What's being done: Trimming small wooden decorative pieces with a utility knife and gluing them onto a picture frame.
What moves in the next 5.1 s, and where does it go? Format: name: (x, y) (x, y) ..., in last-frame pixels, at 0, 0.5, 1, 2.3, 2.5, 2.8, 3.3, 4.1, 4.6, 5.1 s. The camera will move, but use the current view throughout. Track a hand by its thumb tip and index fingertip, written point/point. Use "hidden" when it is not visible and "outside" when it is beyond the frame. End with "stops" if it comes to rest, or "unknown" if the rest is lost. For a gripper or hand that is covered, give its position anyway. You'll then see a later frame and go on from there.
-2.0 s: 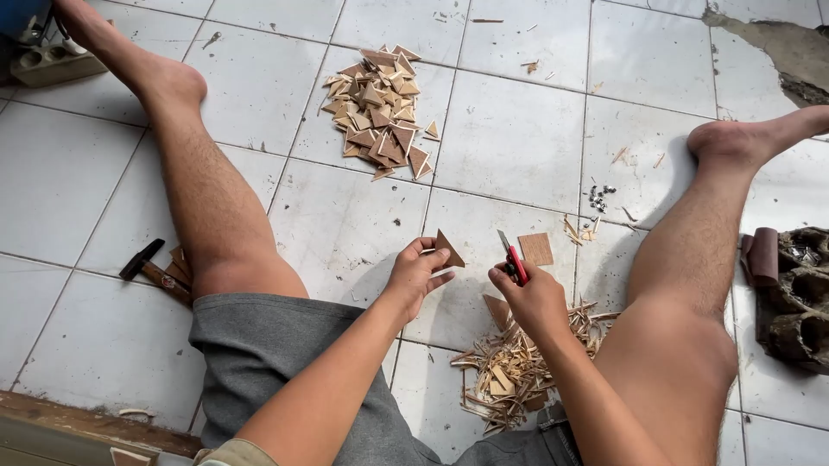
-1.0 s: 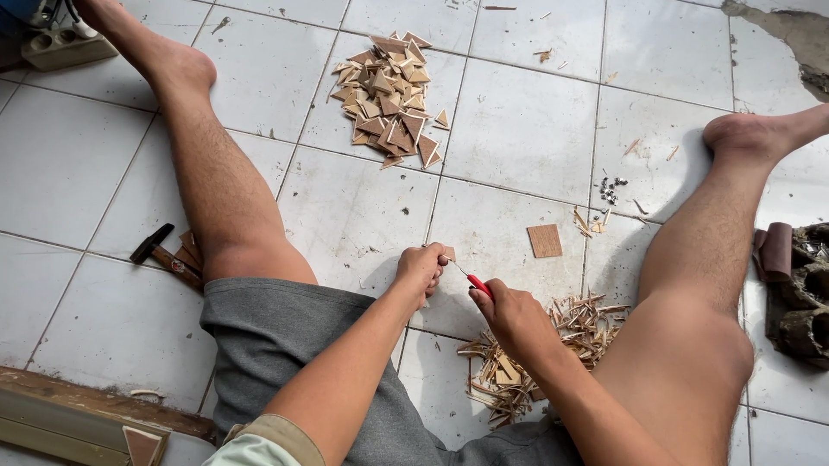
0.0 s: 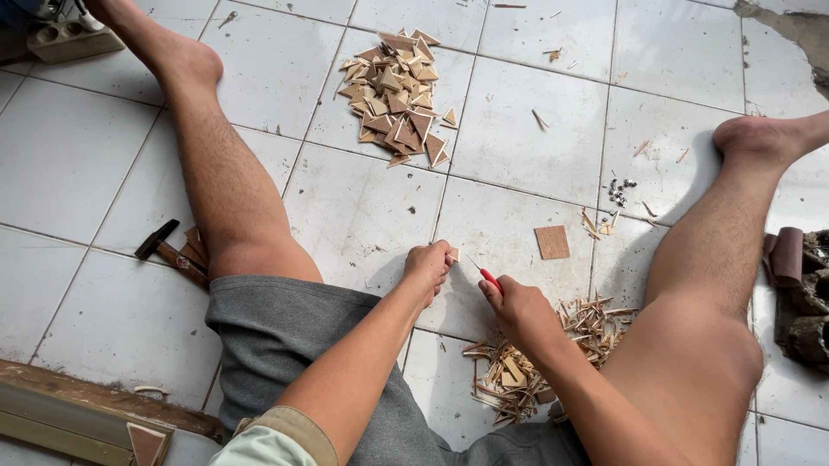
red utility knife: (488, 277) (504, 258) (485, 281) (481, 276) (479, 267) (484, 265) (481, 264) (510, 273) (518, 260) (493, 280)
small plywood triangle: (452, 255) (468, 267) (457, 251) (458, 249) (460, 250) (460, 251) (461, 255) (428, 233) (421, 230) (421, 230)
small plywood triangle: hidden hidden hidden hidden hidden hidden hidden hidden (478, 261) (464, 252)
left hand: (446, 251)/(450, 262) (471, 252)/(456, 271) (447, 246)/(447, 259) (445, 248)/(455, 259) (449, 247)/(460, 263) (452, 246)/(462, 258) (451, 248)/(460, 263) (432, 243)/(443, 265) (473, 260)/(474, 280) (453, 250)/(455, 265)
right hand: (482, 282)/(494, 301) (480, 271)/(492, 285) (483, 285)/(487, 296) (477, 278)/(486, 296) (476, 269)/(487, 286) (479, 267)/(488, 289) (481, 271)/(492, 285) (498, 308)/(514, 295) (497, 263)/(499, 277) (492, 285)/(500, 297)

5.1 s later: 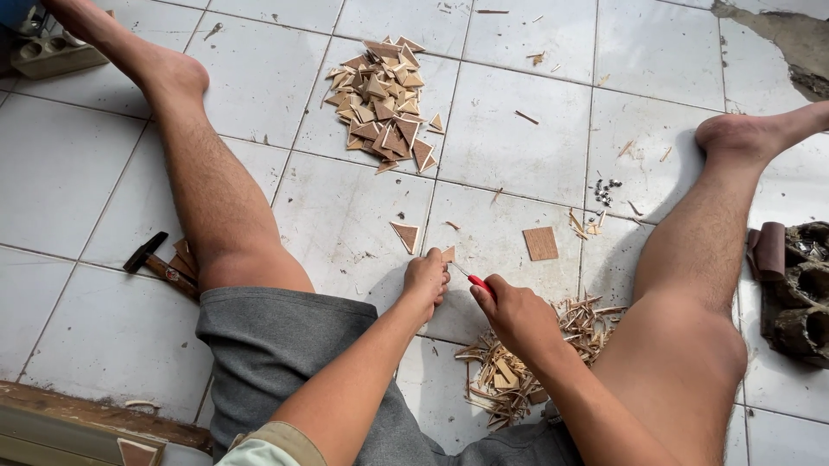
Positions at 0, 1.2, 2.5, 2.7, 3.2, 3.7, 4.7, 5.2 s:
red utility knife: (477, 282) (478, 267) (474, 278) (476, 273) (496, 248) (475, 280) (466, 266) (554, 256)
small plywood triangle: (448, 255) (458, 265) (452, 266) (452, 264) (457, 263) (443, 254) (446, 255) (429, 233)
left hand: (438, 253)/(440, 269) (452, 263)/(450, 277) (444, 261)/(455, 279) (444, 258)/(457, 273) (465, 267)/(461, 273) (436, 254)/(442, 263) (439, 255)/(447, 264) (427, 228)/(431, 244)
right hand: (476, 287)/(486, 298) (477, 269)/(486, 287) (471, 280)/(483, 297) (472, 276)/(484, 295) (475, 257)/(478, 275) (473, 283)/(480, 295) (463, 270)/(472, 286) (526, 260)/(552, 261)

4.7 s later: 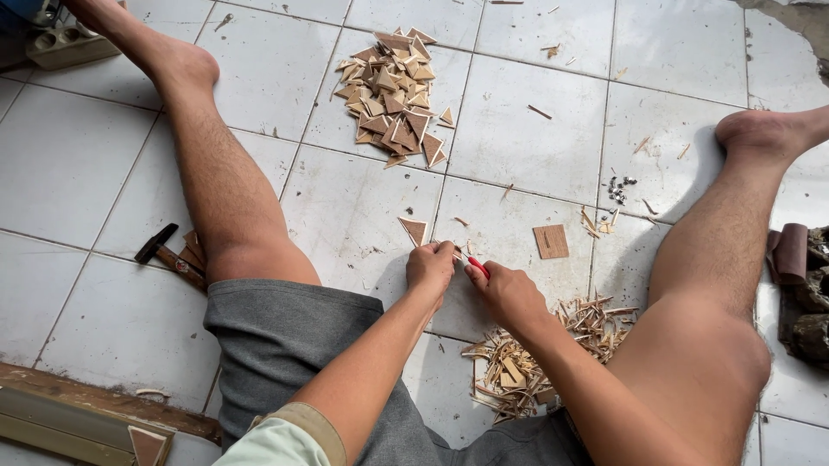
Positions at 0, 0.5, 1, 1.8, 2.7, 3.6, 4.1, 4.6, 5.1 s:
red utility knife: (475, 264) (565, 256) (604, 238) (535, 234) (491, 250) (518, 252) (499, 242) (506, 291) (532, 257)
small plywood triangle: (455, 252) (437, 230) (420, 235) stops
plywood square: (551, 242) (551, 242) (568, 237) (503, 245) (493, 248) (493, 250) (499, 241) (495, 253) (504, 260)
left hand: (448, 253)/(456, 262) (436, 225)/(440, 241) (500, 226)/(476, 194) (482, 260)/(491, 243) (479, 255)/(471, 252) (467, 252)/(479, 236) (484, 246)/(479, 251) (482, 261)/(473, 255) (488, 247)/(494, 253)
right hand: (472, 269)/(481, 284) (537, 259)/(563, 261) (571, 249)/(582, 251) (532, 239)/(521, 255) (486, 258)/(495, 271) (516, 257)/(510, 275) (498, 247)/(504, 265) (501, 300)/(511, 316) (510, 272)/(517, 265)

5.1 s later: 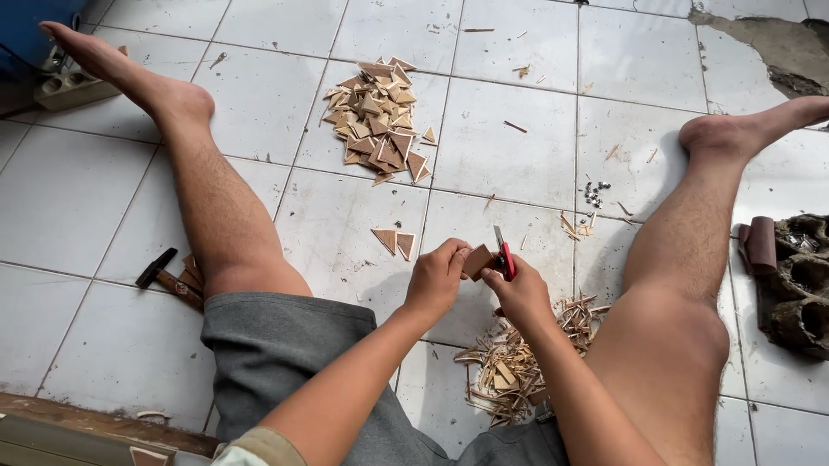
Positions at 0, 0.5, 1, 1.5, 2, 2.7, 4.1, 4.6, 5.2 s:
red utility knife: (506, 258) (509, 255) (485, 259) (481, 263) (473, 291) (467, 292) (482, 269) (471, 288) (465, 268)
small plywood triangle: hidden (426, 241) (404, 231) stops
small plywood triangle: hidden (482, 262) (454, 277) (442, 265) (447, 265) (446, 265) (450, 266) (443, 262) (443, 264)
left hand: (464, 250)/(470, 255) (424, 248)/(423, 245) (441, 253)/(458, 289) (449, 262)/(453, 277) (436, 258)/(445, 274) (437, 260)/(443, 274) (448, 267)/(446, 279) (437, 260)/(436, 273) (435, 260)/(436, 272)
right hand: (487, 273)/(494, 266) (489, 265)/(488, 270) (462, 276)/(463, 268) (454, 279)/(461, 273) (469, 298)/(477, 306) (467, 300)/(478, 312) (469, 271)/(470, 293) (466, 291)/(481, 308) (462, 269)/(475, 288)

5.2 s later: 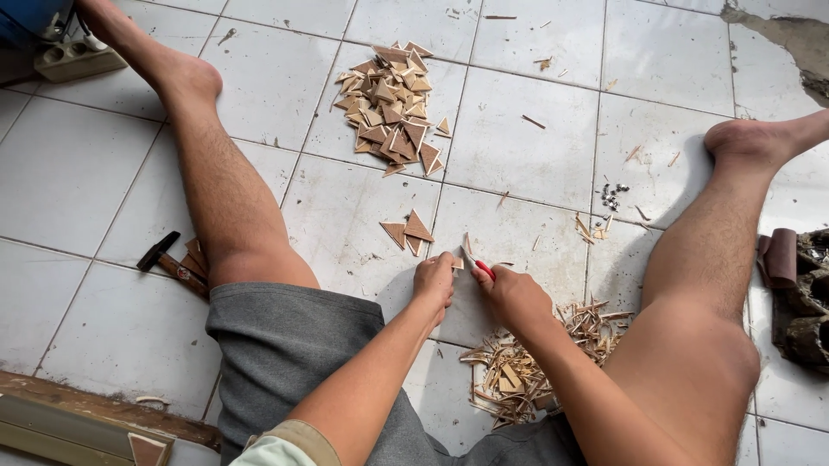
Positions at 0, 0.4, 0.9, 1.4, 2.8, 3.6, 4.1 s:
red utility knife: (481, 268) (510, 251) (516, 251) (529, 256) (487, 291) (495, 250) (523, 255)
small plywood triangle: (417, 227) (417, 227) (437, 216) (486, 263) (458, 257) (464, 262) (464, 249)
small plywood triangle: (457, 263) (390, 229) stops
left hand: (450, 258)/(450, 271) (395, 225)/(412, 258) (429, 217)/(432, 212) (490, 266)/(477, 254) (451, 259)/(457, 272) (459, 264)/(452, 278) (473, 255)/(464, 251)
right hand: (477, 269)/(489, 289) (511, 255)/(504, 287) (520, 254)/(505, 282) (502, 263)/(506, 267) (481, 292)/(495, 314) (497, 253)/(488, 285) (501, 255)/(502, 280)

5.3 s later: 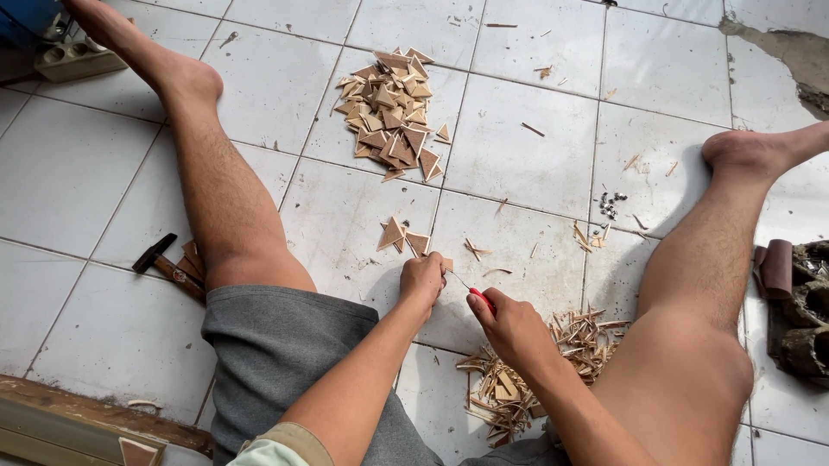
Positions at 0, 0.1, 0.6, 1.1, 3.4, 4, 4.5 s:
red utility knife: (478, 296) (479, 296) (468, 281) (512, 269) hidden (635, 249) (643, 229)
small plywood triangle: (447, 264) (448, 263) (446, 264) (428, 244) hidden hidden hidden
olive picture frame: hidden hidden hidden hidden outside (563, 127) (534, 182)
left hand: (438, 263)/(444, 272) (439, 261)/(445, 272) (436, 260)/(443, 271) (430, 240)/(434, 261) outside (490, 76)/(503, 73) (420, 218)/(439, 206)
right hand: (472, 297)/(478, 313) (473, 297)/(479, 313) (466, 283)/(474, 300) (509, 274)/(513, 294) (543, 140)/(528, 148) (640, 237)/(611, 243) (621, 241)/(625, 235)

